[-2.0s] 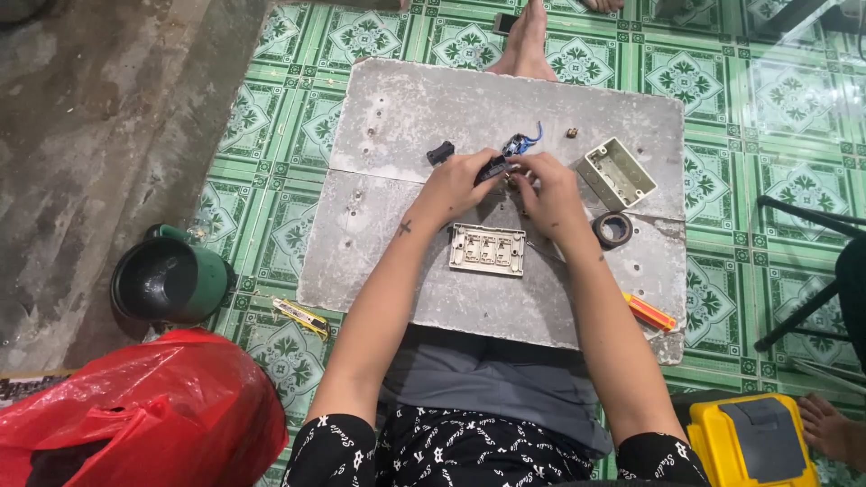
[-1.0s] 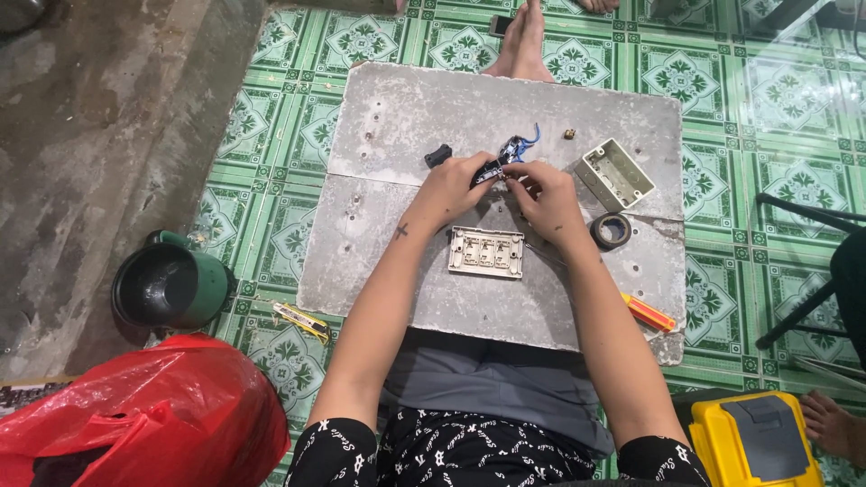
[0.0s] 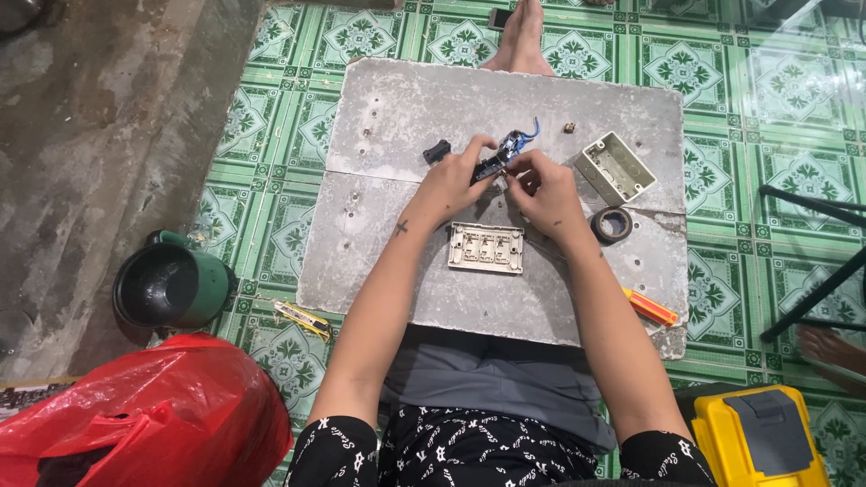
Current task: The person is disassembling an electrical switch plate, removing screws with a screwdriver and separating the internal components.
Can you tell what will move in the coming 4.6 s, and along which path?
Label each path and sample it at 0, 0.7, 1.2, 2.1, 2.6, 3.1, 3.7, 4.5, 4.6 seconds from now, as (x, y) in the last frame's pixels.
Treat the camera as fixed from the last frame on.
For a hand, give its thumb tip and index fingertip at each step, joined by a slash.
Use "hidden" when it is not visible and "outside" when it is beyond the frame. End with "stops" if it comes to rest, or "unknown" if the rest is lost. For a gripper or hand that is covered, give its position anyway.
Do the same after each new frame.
small brass terminal: hidden (523, 210) (523, 210) hidden hidden hidden (522, 207) (521, 181) (519, 177)
left hand: (492, 183)/(494, 152) (496, 182)/(497, 165) (498, 188)/(503, 166) (491, 190)/(500, 175) (490, 193)/(501, 177) (497, 191)/(506, 175) (493, 177)/(500, 161) stops
right hand: (508, 181)/(510, 169) (524, 162)/(519, 156) (518, 164)/(515, 158) (505, 177)/(501, 171) (501, 178)/(502, 176) (502, 176)/(504, 174) (522, 199)/(526, 188) (524, 177)/(519, 174) (524, 178)/(519, 167)

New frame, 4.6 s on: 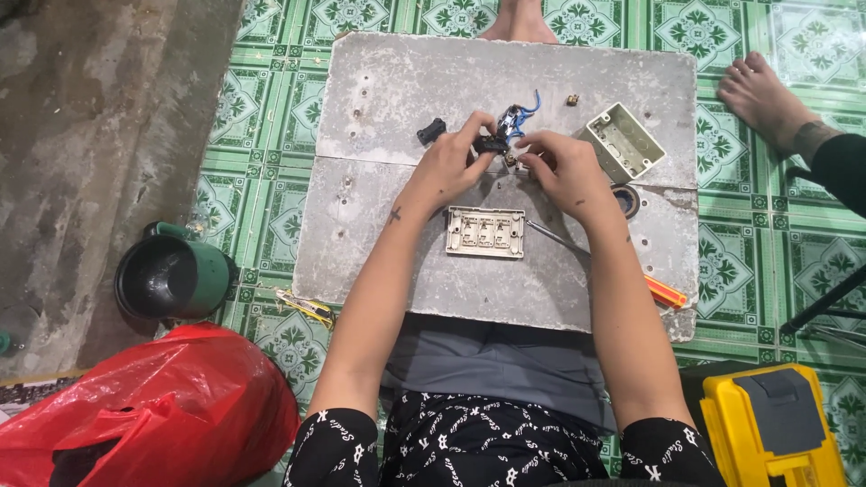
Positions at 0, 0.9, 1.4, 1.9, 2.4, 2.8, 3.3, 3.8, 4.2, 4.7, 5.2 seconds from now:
black switch module: (490, 143) (490, 157) (490, 160) (489, 163) (491, 157) stops
left hand: (486, 157)/(492, 135) (495, 167)/(501, 150) (494, 170)/(500, 157) (494, 173)/(498, 162) (495, 170)/(495, 154) (497, 172)/(496, 155) (494, 170)/(496, 155) (492, 169)/(495, 150) (490, 170)/(498, 150) stops
right hand: (523, 156)/(518, 145) (513, 160)/(503, 146) (512, 160)/(505, 150) (512, 163)/(506, 152) (505, 175)/(517, 160) (502, 174)/(507, 159) (506, 178)/(527, 168) (513, 168)/(525, 160) (518, 168)/(518, 158) (519, 160)/(510, 157) (516, 166)/(517, 160)

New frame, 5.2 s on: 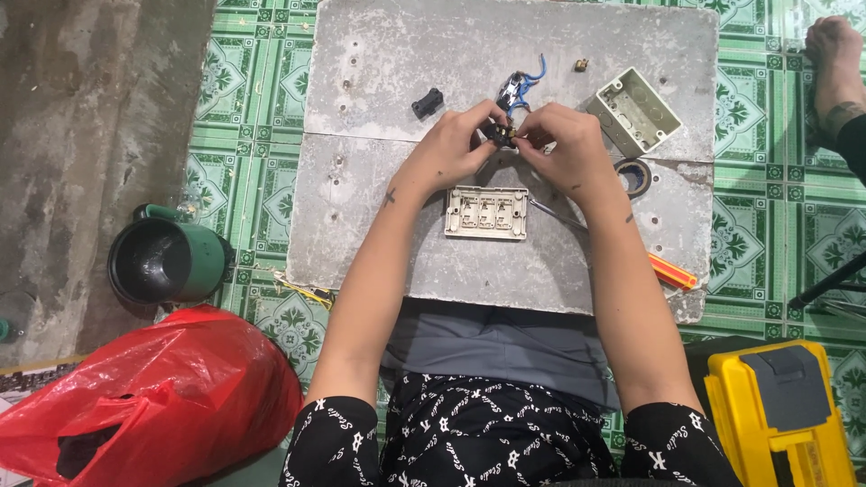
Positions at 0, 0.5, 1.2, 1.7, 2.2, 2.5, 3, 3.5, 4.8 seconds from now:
black switch module: (498, 133) (498, 131) (497, 128) (494, 127) (488, 103) (492, 108) (501, 117) (504, 129) (518, 117)
cream switch plate: (486, 212) (486, 212) (486, 212) (486, 212) (486, 212) (486, 212) (486, 212) (486, 212) (494, 194)
left hand: (491, 149)/(503, 128) (493, 148)/(505, 126) (496, 136)/(503, 125) (498, 130)/(502, 125) (480, 108)/(491, 97) (482, 117)/(498, 104) (488, 129)/(514, 91) (491, 132)/(513, 101) (481, 225)/(489, 157)
right hand: (519, 140)/(520, 134) (519, 137)/(513, 132) (521, 136)/(511, 128) (516, 136)/(511, 131) (528, 127)/(517, 122) (518, 129)/(516, 105) (508, 139)/(515, 117) (505, 151)/(502, 110) (519, 141)/(535, 78)

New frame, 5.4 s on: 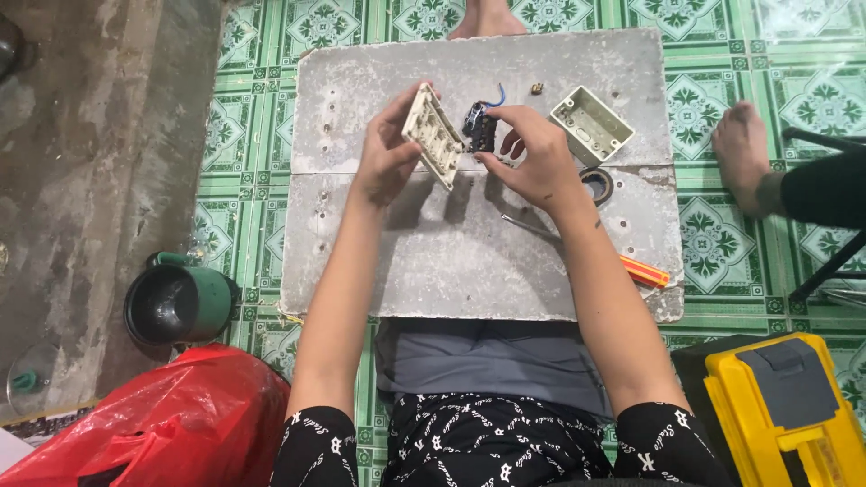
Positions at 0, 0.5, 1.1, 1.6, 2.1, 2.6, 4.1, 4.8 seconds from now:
black switch module: (483, 134) (474, 140) (466, 151) (463, 154) (463, 156) (465, 156) (442, 176) (433, 195)
cream switch plate: (434, 135) (445, 152) (450, 156) (451, 154) (453, 149) (455, 150) (451, 180) (447, 209)
left hand: (428, 150)/(427, 86) (437, 171)/(440, 103) (452, 183)/(450, 107) (461, 187)/(455, 108) (467, 190)/(459, 110) (468, 191)/(461, 110) (452, 176)/(463, 147) (438, 198)/(463, 179)
right hand: (482, 150)/(485, 109) (468, 158)/(472, 117) (459, 167)/(466, 138) (460, 169)/(462, 141) (460, 170)/(462, 144) (461, 170)/(463, 142) (455, 177)/(445, 152) (475, 184)/(471, 174)

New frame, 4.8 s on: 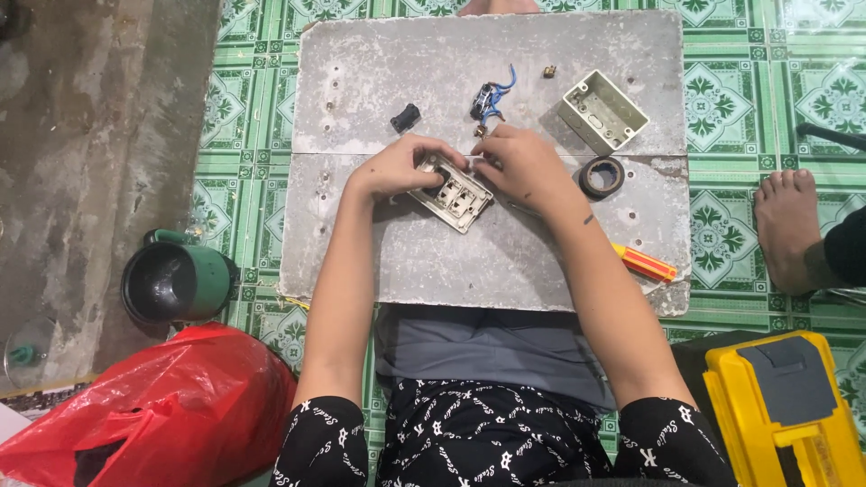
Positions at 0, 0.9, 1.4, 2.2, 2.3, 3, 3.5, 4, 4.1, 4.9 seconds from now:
cream switch plate: (453, 193) (453, 185) (453, 185) (453, 185) (453, 185) (453, 185) (462, 187) (465, 189) (465, 189) (469, 174)
left hand: (444, 182)/(470, 163) (450, 161)/(460, 140) (453, 154)/(462, 136) (456, 143)/(460, 122) (456, 141)/(459, 120) (466, 151)/(467, 121) (472, 168)/(479, 133) (465, 210)/(486, 149) (463, 218)/(488, 150) (473, 205)/(480, 140)
right hand: (481, 169)/(478, 158) (506, 146)/(504, 142) (496, 141)/(493, 135) (499, 138)/(500, 138) (499, 137)/(500, 138) (500, 137)/(500, 134) (496, 145)/(494, 134) (497, 141)/(497, 139) (495, 141)/(497, 137) (489, 141)/(483, 136)

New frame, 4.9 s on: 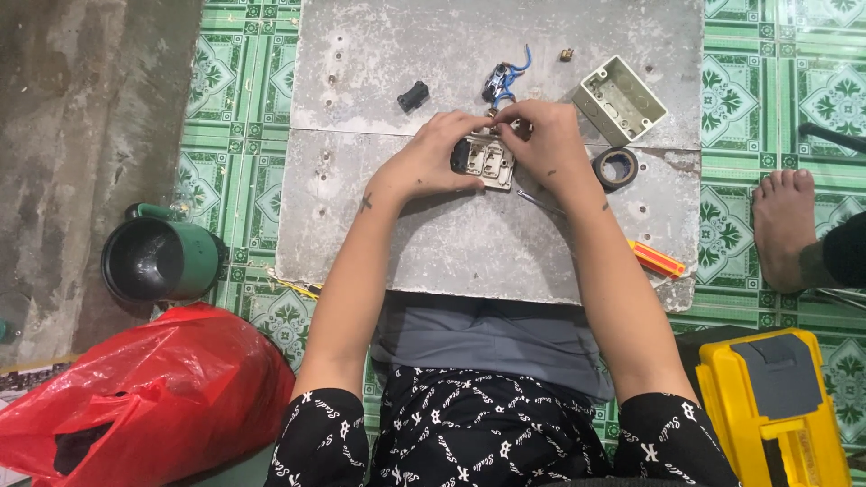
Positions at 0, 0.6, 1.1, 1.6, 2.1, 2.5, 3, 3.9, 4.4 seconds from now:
left hand: (482, 192)/(491, 125) (471, 189)/(477, 120) (461, 176)/(475, 120) (460, 175)/(472, 132) (457, 173)/(470, 131) stops
right hand: (501, 126)/(496, 120) (491, 140)/(486, 133) (489, 143)/(482, 133) (481, 158)/(471, 149) (478, 163)/(469, 156) (473, 169)/(465, 161) (470, 174)/(467, 170) (473, 172)/(468, 168) (578, 161)/(574, 157)

